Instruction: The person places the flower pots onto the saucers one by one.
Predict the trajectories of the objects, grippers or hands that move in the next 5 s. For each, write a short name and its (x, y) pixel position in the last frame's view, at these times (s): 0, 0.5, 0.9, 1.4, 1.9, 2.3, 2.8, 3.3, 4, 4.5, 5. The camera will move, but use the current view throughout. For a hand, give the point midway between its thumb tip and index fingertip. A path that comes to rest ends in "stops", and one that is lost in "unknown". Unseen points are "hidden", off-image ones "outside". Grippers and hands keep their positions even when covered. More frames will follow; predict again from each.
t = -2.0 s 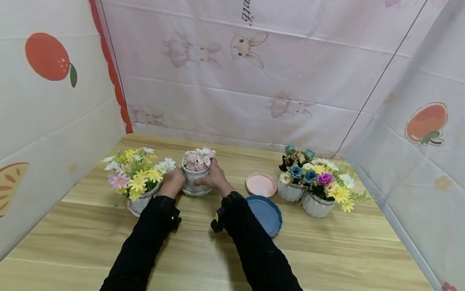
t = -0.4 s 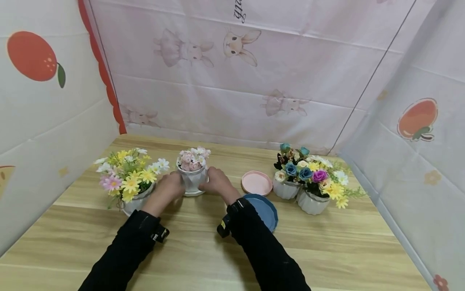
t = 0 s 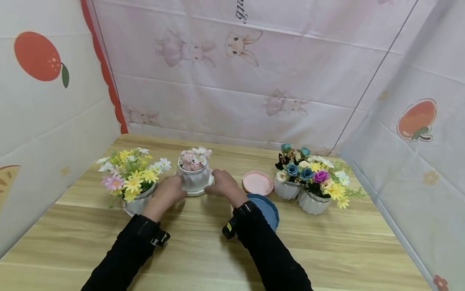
blue saucer: (257, 214) (257, 214) (257, 214) (257, 214) (257, 214) (257, 214) (257, 214) (257, 215) (255, 216) (251, 217) (249, 219)
left hand: (180, 189) (185, 192) (198, 200) (212, 203) (223, 211) (229, 210) (235, 211) (237, 211) (232, 214) (228, 214) (226, 213)
right hand: (206, 184) (216, 185) (226, 186) (236, 191) (247, 194) (258, 197) (273, 200) (281, 201) (286, 195) (288, 188) (293, 179)

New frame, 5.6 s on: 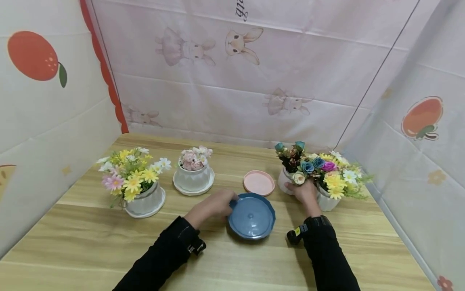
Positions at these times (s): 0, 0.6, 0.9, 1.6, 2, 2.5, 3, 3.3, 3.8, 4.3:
blue saucer: (251, 216) (244, 213) (237, 209) (233, 206) stops
white pot with blue and cream roses: (294, 173) (294, 173) (294, 173) (294, 173) (294, 173) (291, 170) (279, 170) (269, 171) (251, 178) (237, 187)
left hand: (230, 207) (223, 202) (216, 200) stops
right hand: (293, 179) (294, 178) (294, 177) (294, 176) (292, 176) (289, 175) (275, 173) (266, 178) (250, 183) (238, 193)

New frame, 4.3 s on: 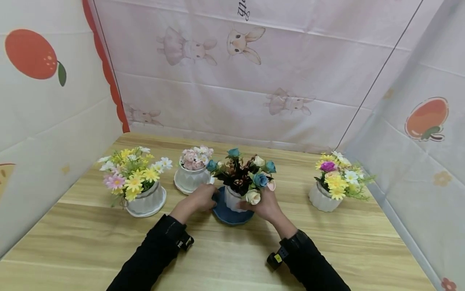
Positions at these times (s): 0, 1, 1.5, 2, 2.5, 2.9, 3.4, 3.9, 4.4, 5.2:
blue saucer: (233, 205) (233, 206) (233, 206) (232, 201) (235, 199) (236, 196) (239, 192) (240, 189) stops
white pot with blue and cream roses: (238, 187) (232, 193) (232, 194) (230, 188) (233, 186) (236, 183) (239, 179) (240, 176) stops
left hand: (214, 198) (216, 198) (212, 200) (207, 198) (211, 197) (213, 192) (217, 189) (218, 187) stops
right hand: (239, 193) (233, 198) (232, 200) (231, 194) (233, 190) (237, 187) (242, 181) stops

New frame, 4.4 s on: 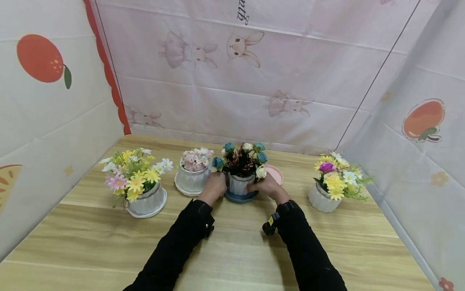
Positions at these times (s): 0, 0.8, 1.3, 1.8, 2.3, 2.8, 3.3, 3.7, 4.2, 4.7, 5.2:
left hand: (220, 187) (220, 185) (220, 184) (225, 188) (225, 195) (230, 199) (242, 199) (253, 199) (259, 196) (265, 188) (267, 192)
right hand: (243, 179) (242, 178) (242, 178) (246, 182) (254, 184) (270, 188) (286, 194) (298, 201) (306, 210) (314, 212) (317, 209)

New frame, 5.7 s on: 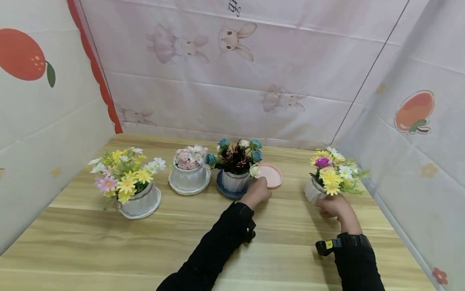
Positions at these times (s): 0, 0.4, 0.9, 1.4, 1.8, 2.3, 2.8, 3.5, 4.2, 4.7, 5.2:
pink saucer: (269, 176) (272, 185) (276, 190) stops
white pot with yellow daisies and magenta flower: (326, 179) (326, 179) (326, 179) (326, 180) (326, 180) (327, 180) (327, 180) (324, 176) (306, 173) (290, 171) (284, 172)
right hand: (314, 201) (318, 199) (322, 186) (321, 179) (320, 181) unknown

